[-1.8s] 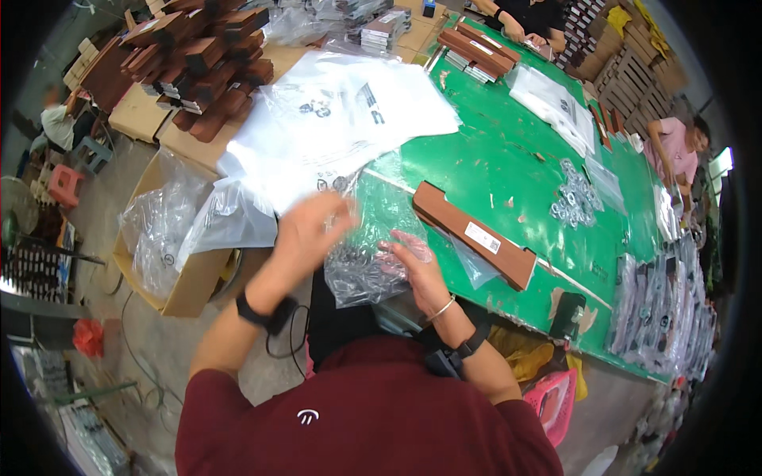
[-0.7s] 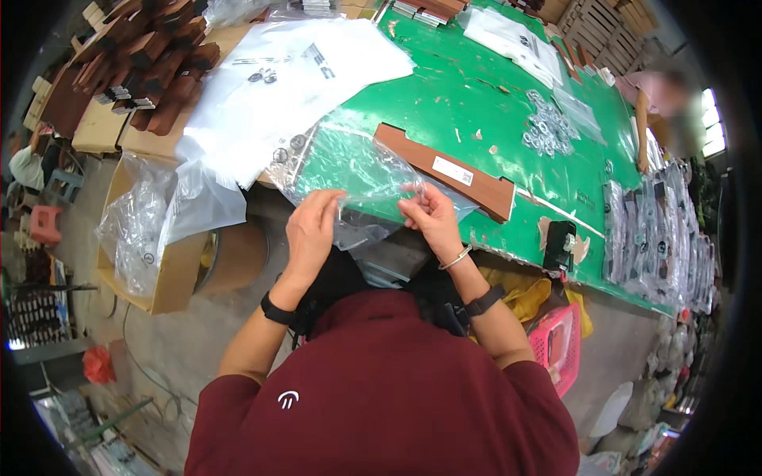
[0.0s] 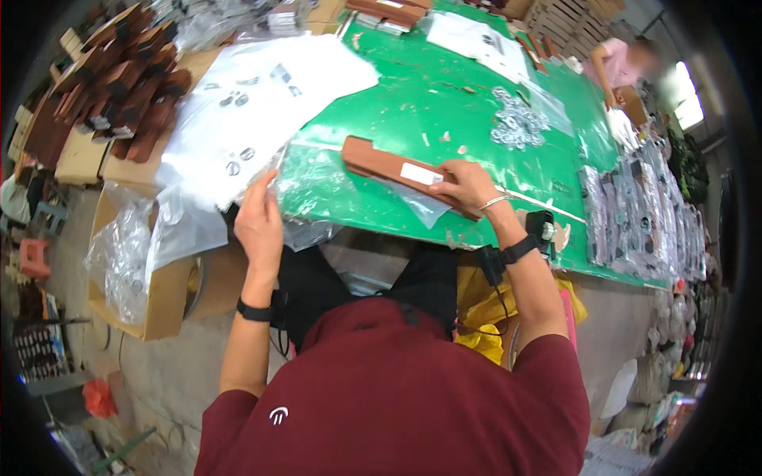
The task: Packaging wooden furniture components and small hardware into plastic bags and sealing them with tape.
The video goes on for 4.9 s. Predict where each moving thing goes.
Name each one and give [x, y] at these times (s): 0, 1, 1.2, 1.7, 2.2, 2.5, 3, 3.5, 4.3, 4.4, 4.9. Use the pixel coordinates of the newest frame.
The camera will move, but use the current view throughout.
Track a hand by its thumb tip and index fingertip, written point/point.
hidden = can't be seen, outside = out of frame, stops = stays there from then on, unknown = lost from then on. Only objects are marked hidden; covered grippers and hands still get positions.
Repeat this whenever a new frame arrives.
clear plastic bag: [316, 190] [306, 187] [342, 184] [361, 159] [370, 166] [385, 173] [366, 166] [333, 164] [373, 156] [375, 156] [392, 182]
brown wooden furniture component set: [412, 175] [374, 242] [358, 214] [348, 169] [350, 171] [366, 172] [334, 160] [280, 159] [341, 173] [343, 174] [368, 157]
left hand: [266, 194]/[270, 173] [361, 223]/[371, 203] [383, 248]/[399, 229] [333, 239]/[327, 203] [356, 146]/[325, 111] [326, 162]/[296, 119] [318, 128]/[316, 112] [248, 126]/[254, 108] [283, 173]/[259, 146] [288, 182]/[268, 153] [293, 172]/[296, 152]
right hand: [430, 185]/[441, 169] [384, 255]/[379, 238] [372, 241]/[363, 234] [348, 202]/[343, 182] [356, 208]/[351, 187] [377, 215]/[370, 191] [390, 203]/[388, 166] [443, 180]/[456, 138] [466, 140]/[465, 134] [463, 137]/[462, 132] [460, 212]/[453, 206]

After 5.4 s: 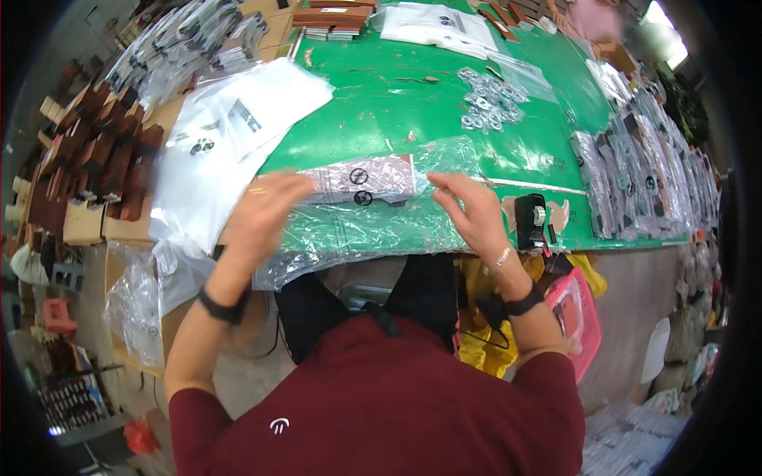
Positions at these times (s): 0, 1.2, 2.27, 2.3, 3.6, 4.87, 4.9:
clear plastic bag: [363, 214] [382, 203] [364, 208] stops
left hand: [295, 209]/[314, 188] [371, 227]/[390, 210] [463, 196]/[471, 189] [467, 197]/[474, 190] [383, 231]/[403, 211] [377, 231]/[398, 210] [376, 231]/[397, 210]
right hand: [429, 206]/[430, 184] [472, 135]/[468, 121] [457, 191]/[454, 194] [455, 194]/[453, 196] [417, 177]/[418, 148] [392, 194]/[396, 166] [391, 194]/[396, 166]

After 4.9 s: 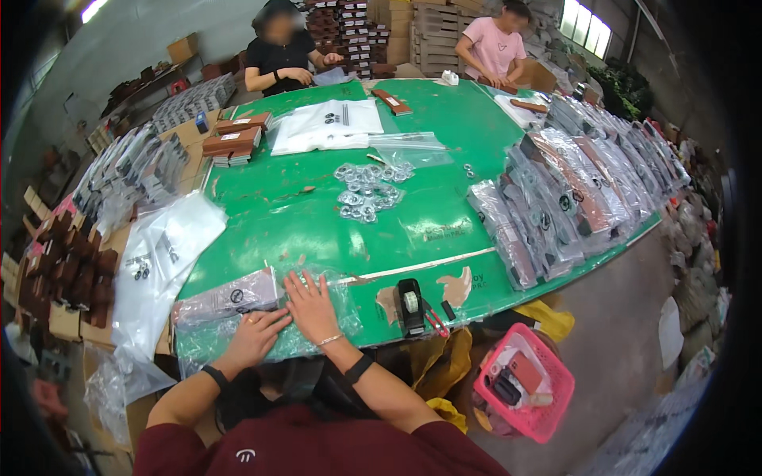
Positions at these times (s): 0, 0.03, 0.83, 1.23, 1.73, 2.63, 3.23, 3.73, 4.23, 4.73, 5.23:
clear plastic bag: [262, 319] [262, 320] [259, 316] [260, 317] [259, 321] [260, 312] [264, 317] [262, 317] [272, 315] [282, 315] [276, 324]
left hand: [276, 340]/[289, 319] [275, 340]/[288, 320] [270, 337]/[284, 316] [270, 337]/[284, 316] [268, 340]/[283, 320] [265, 327]/[280, 309] [270, 330]/[287, 311] [280, 332]/[295, 311] [291, 332]/[303, 311] [296, 335]/[305, 315] [295, 339]/[305, 317]
right hand: [289, 304]/[287, 279] [288, 304]/[286, 279] [281, 303]/[282, 279] [282, 302]/[283, 278] [282, 307]/[283, 283] [273, 293]/[277, 269] [286, 295]/[284, 271] [299, 296]/[294, 274] [351, 264]/[358, 245] [358, 239]/[369, 241] [355, 254]/[366, 251]

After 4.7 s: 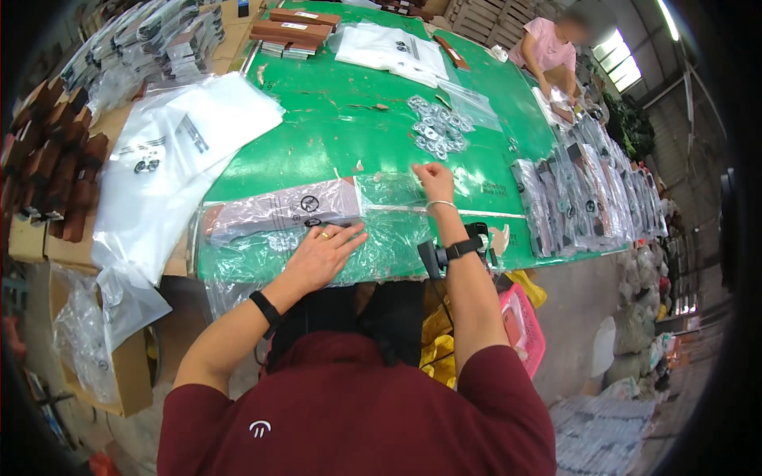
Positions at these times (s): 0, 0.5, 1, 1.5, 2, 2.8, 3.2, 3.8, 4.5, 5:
right hand: [410, 169]/[416, 174] [409, 183]/[417, 183] [413, 182]/[420, 186] [416, 163]/[417, 161] [416, 179]/[405, 168] [418, 172]/[413, 172] [419, 183]/[427, 183] [418, 189]/[399, 199] [409, 174]/[410, 189] [422, 170]/[418, 189]

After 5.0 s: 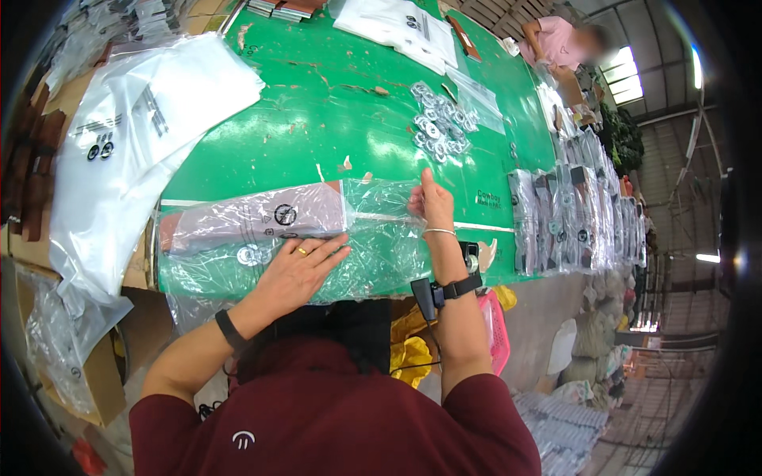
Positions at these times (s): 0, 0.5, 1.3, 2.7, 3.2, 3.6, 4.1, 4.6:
clear plastic bag: [294, 243] [292, 245] [289, 244] [302, 230] [309, 228] [296, 236] [295, 246] [294, 247]
brown wooden furniture component set: [255, 218] [255, 218] [255, 218] [253, 210] [249, 203] [251, 212] stops
left hand: [325, 272]/[343, 251] [323, 271]/[345, 248] [322, 272]/[343, 249] [328, 209]/[340, 194] [337, 201]/[334, 194] [339, 213]/[344, 203] [345, 214]/[354, 195] [345, 182]/[356, 161]
right hand: [421, 171]/[413, 190] [409, 177]/[406, 189] [420, 185]/[424, 169] [320, 215]/[318, 194] [361, 194]/[405, 171] [374, 188]/[385, 182] [380, 196]/[381, 191] [369, 200]/[371, 200]

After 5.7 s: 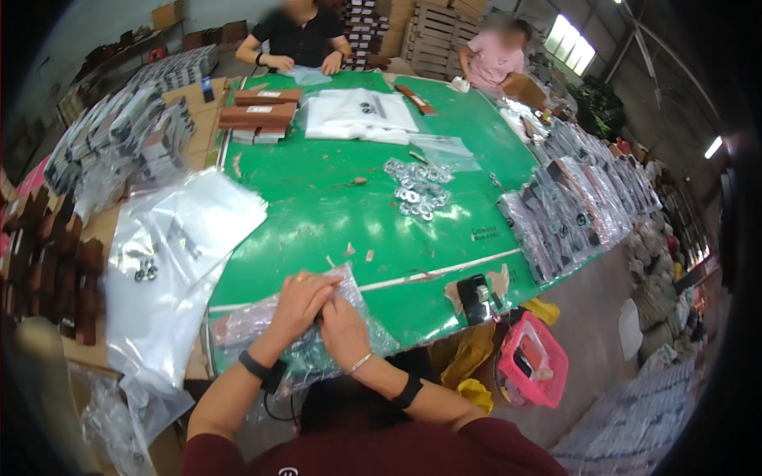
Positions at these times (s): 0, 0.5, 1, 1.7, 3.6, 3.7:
clear plastic bag: [304, 333] [308, 330] [308, 328] [306, 331] [290, 312] [286, 309]
left hand: [329, 291]/[337, 281] [337, 288]/[338, 266] [327, 306]/[341, 261] [321, 304]/[342, 269] [253, 370]/[255, 351] [228, 349]/[231, 338]
right hand: [319, 322]/[321, 303] [376, 358]/[396, 311] [384, 340]/[391, 333] [377, 320]/[359, 308] [338, 291]/[329, 271] [340, 291]/[329, 270]

